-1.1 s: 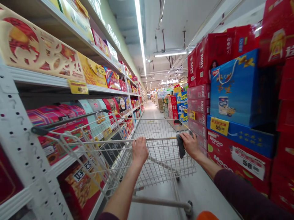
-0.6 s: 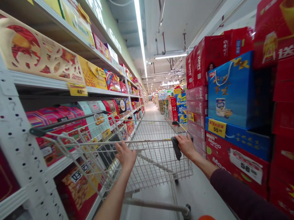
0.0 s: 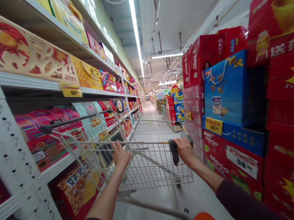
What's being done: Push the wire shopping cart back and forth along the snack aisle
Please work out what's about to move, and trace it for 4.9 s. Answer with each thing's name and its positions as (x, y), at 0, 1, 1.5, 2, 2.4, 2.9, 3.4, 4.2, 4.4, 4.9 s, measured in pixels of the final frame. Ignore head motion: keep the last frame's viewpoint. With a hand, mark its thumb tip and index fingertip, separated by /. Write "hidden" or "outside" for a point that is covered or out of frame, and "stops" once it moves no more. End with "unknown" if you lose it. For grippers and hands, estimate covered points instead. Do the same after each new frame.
wire shopping cart: (136, 159) (139, 153) (142, 153) stops
dark gray cloth: (174, 153) (171, 160) (175, 164) (172, 153) (173, 149) (172, 149) (175, 146) (170, 149) (174, 149) (171, 150)
left hand: (127, 149)/(116, 141) (166, 159)/(166, 145) (162, 162)/(164, 145) (162, 163)/(164, 145) (162, 162)/(164, 145) (164, 159)/(166, 144) stops
right hand: (179, 144)/(172, 140) (174, 153)/(169, 147) (174, 153)/(170, 149) (173, 145)/(172, 143) (175, 146)/(173, 138) (174, 150)/(174, 143) (178, 146)/(176, 140) (173, 148)/(169, 142) (178, 148)/(174, 142) (174, 149)/(169, 143)

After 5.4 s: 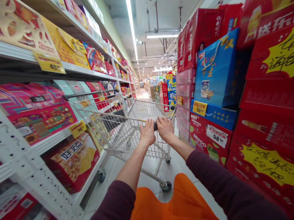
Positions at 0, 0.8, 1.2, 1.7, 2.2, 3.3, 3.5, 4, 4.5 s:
dark gray cloth: (156, 126) (160, 126) (156, 127) (157, 127) (159, 126) (160, 121) hidden hidden hidden

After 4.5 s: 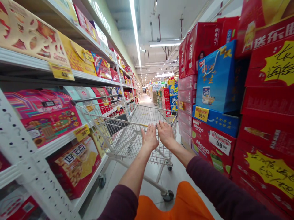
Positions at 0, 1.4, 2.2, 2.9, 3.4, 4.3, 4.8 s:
right hand: (160, 129)/(157, 124) (162, 130)/(159, 126) (163, 127)/(160, 125) (164, 130)/(162, 129) (164, 130)/(161, 127) (161, 127)/(158, 125) (163, 127)/(160, 126)

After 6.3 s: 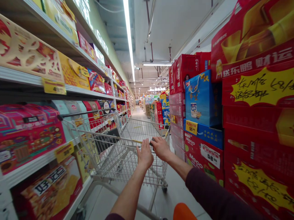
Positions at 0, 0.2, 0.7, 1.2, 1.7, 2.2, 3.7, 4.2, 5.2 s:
wire shopping cart: (123, 152) (123, 152) (124, 151) (123, 150) (124, 151) (125, 150) (132, 147) (135, 145) (135, 145)
dark gray cloth: hidden hidden hidden hidden (155, 147) hidden hidden (135, 153) (136, 154)
left hand: (147, 155)/(149, 141) (145, 154)/(149, 142) (146, 153)/(149, 142) (146, 155)/(149, 142) (148, 155)/(149, 142) (143, 153)/(137, 142) (139, 152)/(137, 144) (133, 155)/(131, 147) (128, 165)/(126, 152)
right hand: (154, 144)/(150, 142) (156, 148)/(152, 146) (156, 148)/(151, 144) (155, 147)/(151, 143) (157, 145)/(153, 143) (161, 143)/(159, 146) (142, 155)/(138, 149) (137, 154)/(135, 150) (137, 152)/(136, 152)

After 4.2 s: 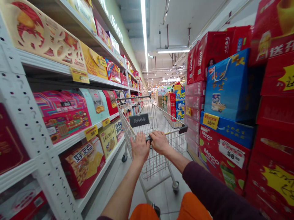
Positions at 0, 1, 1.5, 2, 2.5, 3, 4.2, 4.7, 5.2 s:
wire shopping cart: (149, 131) (150, 132) (151, 131) (155, 134) (159, 135) (163, 133) stops
dark gray cloth: (149, 139) (150, 140) (150, 140) (146, 141) (156, 143) (152, 145) hidden hidden hidden
left hand: (147, 140)/(146, 133) (143, 149)/(141, 137) (140, 147)/(137, 135) (135, 150)/(134, 135) (135, 149)/(137, 136) (144, 149)/(145, 136) (151, 147)/(149, 134) stops
right hand: (151, 140)/(149, 137) (151, 138)/(150, 138) (152, 140)/(151, 140) (147, 140)/(144, 133) (157, 140)/(154, 136) (154, 142)/(150, 136) (184, 131)/(183, 126) (192, 129)/(189, 125) (183, 136)/(180, 129)

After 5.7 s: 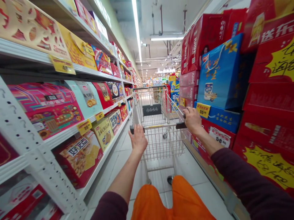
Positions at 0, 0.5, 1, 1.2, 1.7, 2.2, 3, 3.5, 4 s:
left hand: (142, 138)/(141, 126) (142, 138)/(141, 126) (143, 139)/(141, 126) (144, 139)/(141, 126) (144, 140)/(142, 126) (147, 140)/(145, 126) (153, 139)/(153, 126) stops
right hand: (185, 117)/(181, 113) (176, 126)/(175, 118) (163, 127)/(159, 124) (166, 127)/(162, 122) (156, 128)/(153, 123) (162, 127)/(158, 122) (171, 123)/(167, 120) (168, 126)/(164, 122) (171, 123)/(169, 120)

